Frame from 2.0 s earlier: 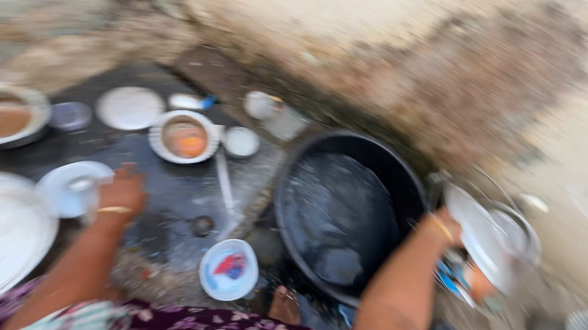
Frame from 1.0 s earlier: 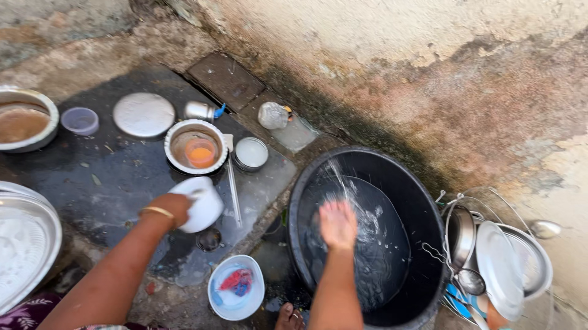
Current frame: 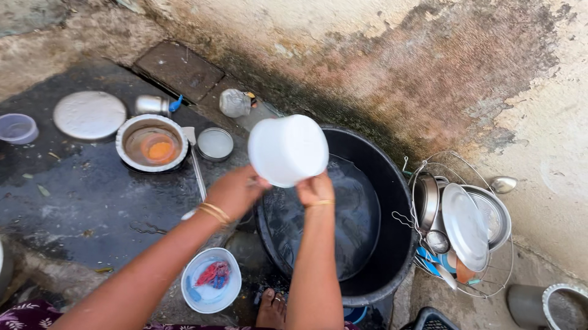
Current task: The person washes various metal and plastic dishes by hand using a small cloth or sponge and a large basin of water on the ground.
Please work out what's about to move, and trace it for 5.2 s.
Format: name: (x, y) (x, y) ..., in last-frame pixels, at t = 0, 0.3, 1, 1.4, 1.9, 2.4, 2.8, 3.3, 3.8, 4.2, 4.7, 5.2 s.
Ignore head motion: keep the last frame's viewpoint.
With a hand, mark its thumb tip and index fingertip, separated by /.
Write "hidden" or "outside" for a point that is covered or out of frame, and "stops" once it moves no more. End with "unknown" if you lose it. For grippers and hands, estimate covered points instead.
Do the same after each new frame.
white plastic container: (288, 150) (332, 191) (321, 194) (312, 193) (296, 190) (305, 174) (307, 170) (447, 159) (488, 248) (504, 263) stops
steel ladle: (193, 214) hidden hidden hidden hidden (289, 222) (292, 205) (399, 188) (420, 218) (510, 222) (508, 236) (496, 222)
left hand: (266, 188)/(263, 171) (303, 206)/(309, 195) (284, 238)/(286, 226) (285, 230)/(284, 226) (283, 244)/(268, 245) (283, 243)/(273, 238) (284, 242)/(269, 238) (288, 240)/(268, 238) (289, 236)/(272, 233) (293, 233)/(275, 231) (289, 230)/(272, 230) (288, 229)/(273, 230)
right hand: (315, 159)/(309, 152) (356, 201)/(351, 200) (298, 211)/(296, 197) (305, 213)/(311, 210) (282, 219)/(290, 207) (303, 181)/(312, 179) (311, 176)/(318, 173) (459, 184)/(450, 174) (447, 209)/(446, 211) (548, 205)/(535, 210) (521, 223)/(523, 214) (485, 209)/(484, 208)

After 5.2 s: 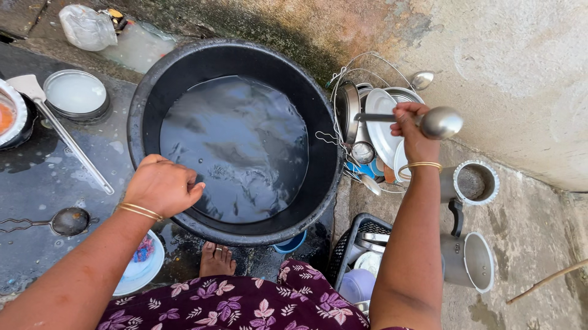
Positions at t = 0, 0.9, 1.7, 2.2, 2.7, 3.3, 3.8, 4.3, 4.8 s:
steel ladle: (413, 119) (399, 113) (384, 108) (425, 97) (396, 99) (383, 92) (342, 115) (299, 140) (299, 140)
wire-handled tea strainer: (69, 221) (69, 221) (69, 221) (69, 221) (69, 221) (69, 221) (69, 221) (69, 221) (45, 180)
large black basin: (236, 142) (242, 146) (244, 157) stops
left hand: (201, 186)/(184, 192) (173, 181)/(142, 163) (187, 208)/(156, 199) (196, 216)/(168, 210) (149, 183)/(92, 169) (68, 208)/(32, 178) (64, 212)/(62, 200) (73, 236)/(61, 198) (46, 175)/(69, 163)
right hand: (403, 108)/(402, 107) (379, 104)/(377, 106) (359, 118)/(359, 116) (418, 101)/(422, 96) (399, 93)/(404, 91) (391, 86)/(392, 86) (339, 112)/(349, 116) (209, 98)/(210, 98) (198, 135)/(191, 135)

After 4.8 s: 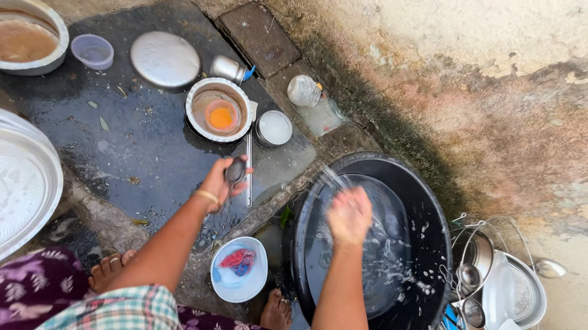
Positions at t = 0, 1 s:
left hand: (234, 166)/(246, 163) (210, 160)/(221, 163)
right hand: (341, 195)/(336, 192) (326, 153)/(321, 150)

